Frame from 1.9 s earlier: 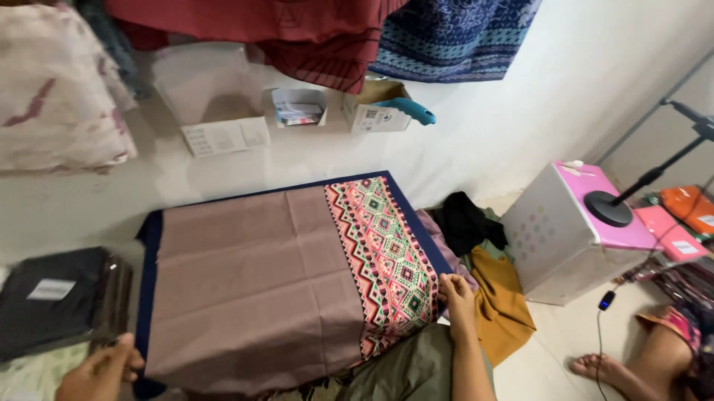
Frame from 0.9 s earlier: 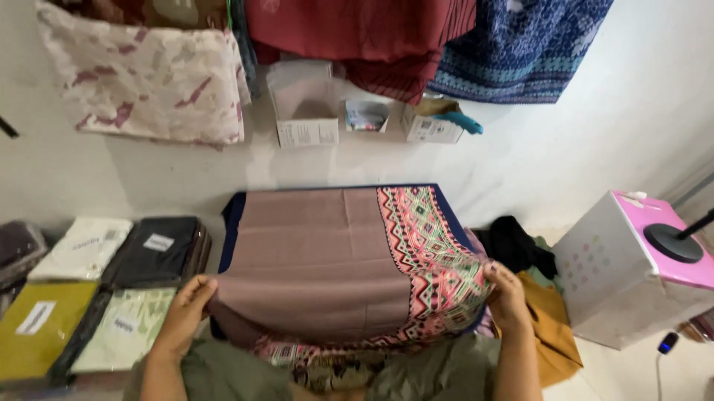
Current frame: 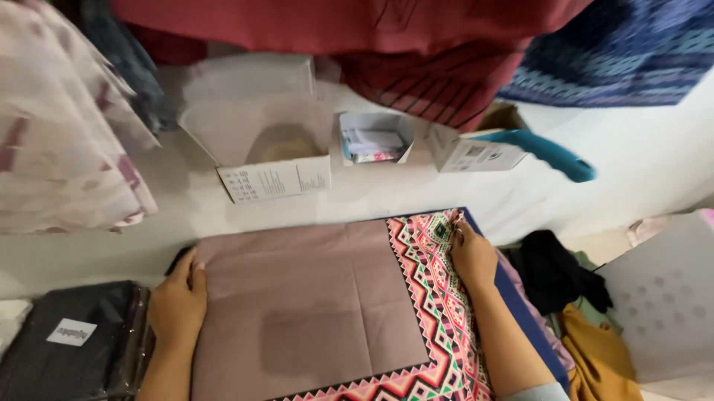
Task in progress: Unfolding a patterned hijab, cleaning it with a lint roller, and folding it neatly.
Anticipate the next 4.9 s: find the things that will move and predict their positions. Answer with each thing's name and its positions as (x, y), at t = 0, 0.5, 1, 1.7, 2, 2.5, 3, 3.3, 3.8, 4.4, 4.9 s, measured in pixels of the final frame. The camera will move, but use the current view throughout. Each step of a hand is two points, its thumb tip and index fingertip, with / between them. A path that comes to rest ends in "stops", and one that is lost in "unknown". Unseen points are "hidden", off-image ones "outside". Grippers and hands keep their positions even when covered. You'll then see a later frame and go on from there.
mauve hijab with geometric patterned border: (335, 312) (342, 325) (334, 353) (355, 368) (352, 367) (345, 367) (340, 351) stops
blue-handled lint roller: (527, 146) (527, 146) (527, 146) (527, 146) (527, 146) (527, 146) (527, 146) (508, 140) (383, 322) (242, 258) (361, 388)
left hand: (200, 269)/(194, 249) (200, 265)/(175, 257) (183, 398)/outside outside outside (271, 354)/(258, 315) (256, 349)/(237, 315) (177, 336)/(186, 319) (150, 352)/(179, 324) (169, 354)/(191, 327) (256, 353)/(231, 321)
right hand: (460, 233)/(459, 222) (467, 234)/(480, 219) (488, 351)/(500, 353) (525, 359)/(541, 341) (532, 357)/(549, 338) (377, 363)/(377, 320) (507, 271)/(510, 250) (537, 143)/(539, 134) (433, 375)/(426, 341) (249, 303)/(248, 264) outside

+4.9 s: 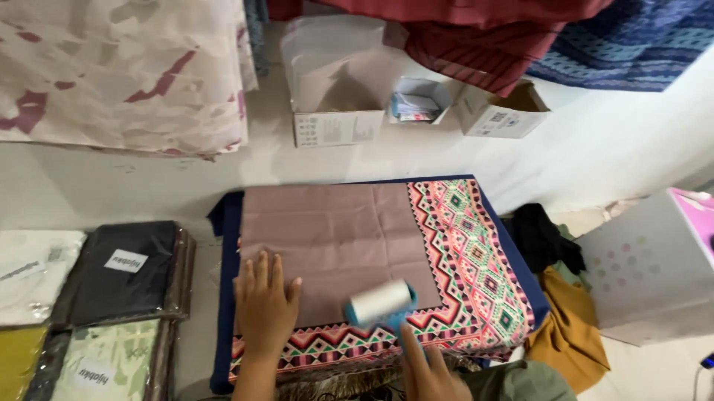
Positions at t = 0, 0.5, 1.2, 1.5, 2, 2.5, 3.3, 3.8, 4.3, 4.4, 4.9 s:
blue-handled lint roller: (386, 312) (351, 205) (405, 206) (408, 211) (474, 274) (450, 211) (467, 190) (489, 175) (528, 112) (534, 114) (534, 114)
left hand: (299, 280)/(276, 254) (294, 283)/(273, 256) (295, 285)/(273, 258) (293, 285)/(271, 258) (291, 284)/(269, 258) (286, 285)/(266, 258) (284, 285)/(263, 257) (283, 280)/(264, 258) (268, 277)/(238, 251) (254, 274)/(234, 252) (225, 351)/(228, 381)
right hand: (402, 357)/(398, 325) (363, 245)/(360, 215) (415, 238)/(416, 217) (420, 243)/(420, 222) (487, 316)/(491, 287) (463, 243)/(464, 218) (476, 215)/(479, 196) (522, 204)/(523, 175) (573, 140)/(584, 120) (592, 168)/(589, 150) (531, 307)/(530, 310)

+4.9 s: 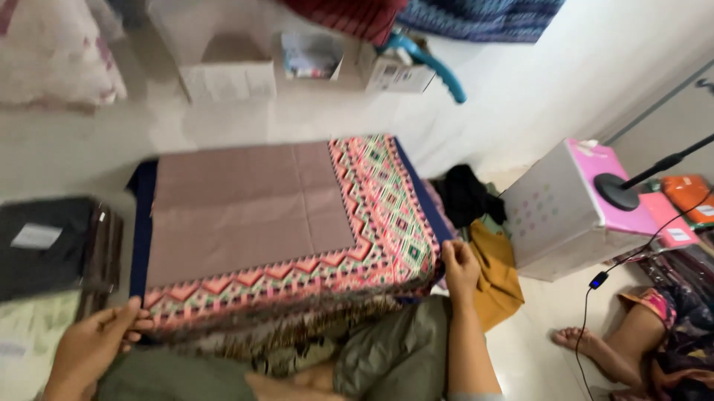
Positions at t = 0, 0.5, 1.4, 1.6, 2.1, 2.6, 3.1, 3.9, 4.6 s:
mauve hijab with geometric patterned border: (292, 228) (300, 240) (286, 169) (285, 202) (287, 205) (284, 199) stops
blue-handled lint roller: (424, 59) (424, 59) (424, 59) (424, 59) (424, 59) (424, 59) (424, 59) (262, 244) (255, 255)
left hand: (143, 294)/(151, 324) (178, 348)/(165, 350) (100, 165)/(101, 174) (141, 228)/(138, 239) (158, 245)/(135, 257) (165, 292)/(176, 308) (177, 214)/(178, 211) (154, 208)/(163, 186) (198, 216)/(185, 194)
right hand: (447, 243)/(447, 246) (433, 275)/(437, 261) (432, 149)/(433, 128) (414, 202)/(413, 181) (418, 220)/(424, 208) (349, 291)/(372, 304) (429, 115)/(442, 132) (294, 256)/(277, 234) (275, 285)/(264, 257)

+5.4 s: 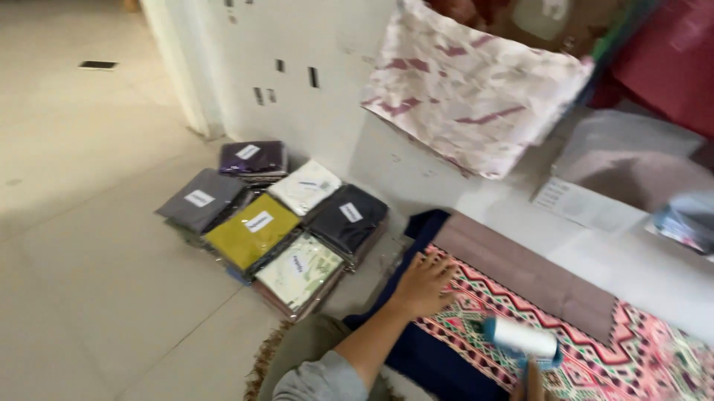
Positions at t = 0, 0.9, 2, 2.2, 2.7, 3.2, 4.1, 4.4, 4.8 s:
mauve hijab with geometric patterned border: (558, 323) (558, 323) (558, 323) (558, 323) (558, 323) (558, 323) (538, 332) (538, 325) (528, 348)
blue-handled lint roller: (524, 348) outside outside outside outside outside outside stops
left hand: (460, 295)/(458, 265) (469, 314)/(469, 284) (461, 314)/(462, 283) (463, 313)/(461, 282) (464, 315)/(463, 284) (451, 299)/(461, 279) (404, 282)/(401, 283) (407, 266)/(401, 264) (405, 262)/(399, 261)
right hand: (520, 366)/(531, 345) outside outside outside outside outside outside outside outside

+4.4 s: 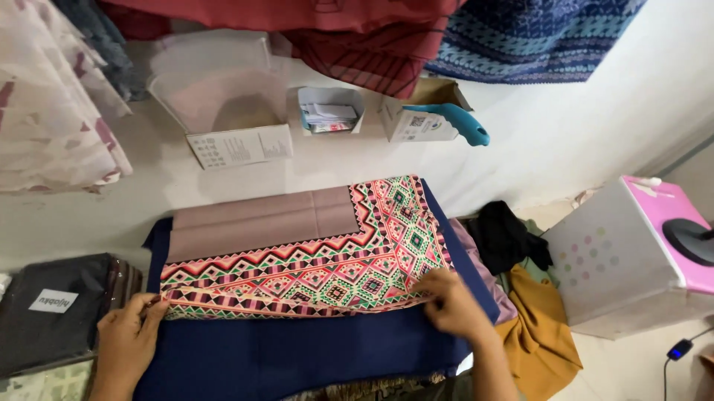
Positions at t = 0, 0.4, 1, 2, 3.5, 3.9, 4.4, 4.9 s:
mauve hijab with geometric patterned border: (310, 256) (312, 284) (310, 283) (316, 295) (311, 259) (310, 258) (320, 268) (324, 263)
left hand: (165, 304)/(162, 304) (154, 305)/(152, 306) (176, 309)/(171, 304) (151, 310)/(152, 317) (183, 226)/(178, 232) (188, 222)/(181, 232) (186, 224)/(187, 225) (186, 225)/(182, 225)
right hand: (433, 304)/(405, 292) (462, 271)/(461, 270) (437, 270)/(438, 271) (474, 304)/(472, 302) (415, 194)/(419, 193) (416, 189)/(418, 192) (423, 193)/(427, 193) (419, 190)/(425, 191)

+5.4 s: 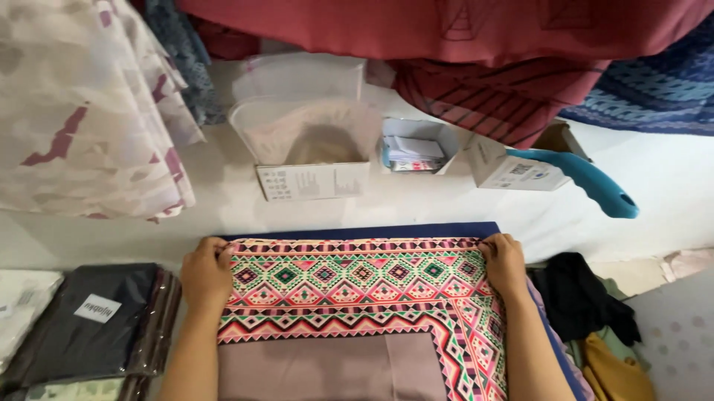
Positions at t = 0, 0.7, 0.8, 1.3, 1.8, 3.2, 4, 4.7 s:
mauve hijab with geometric patterned border: (359, 317) (356, 321) (355, 326) (360, 400) outside (363, 312) (366, 313) (372, 319)
left hand: (229, 248)/(223, 247) (221, 250)/(218, 246) (222, 250)/(218, 244) outside outside (245, 242)/(234, 233) (248, 253)/(256, 240) (269, 256)/(270, 236)
right hand: (480, 245)/(484, 243) (496, 250)/(492, 251) (493, 250)/(490, 249) outside outside (474, 236)/(482, 230) (474, 247)/(469, 235) (475, 250)/(484, 231)

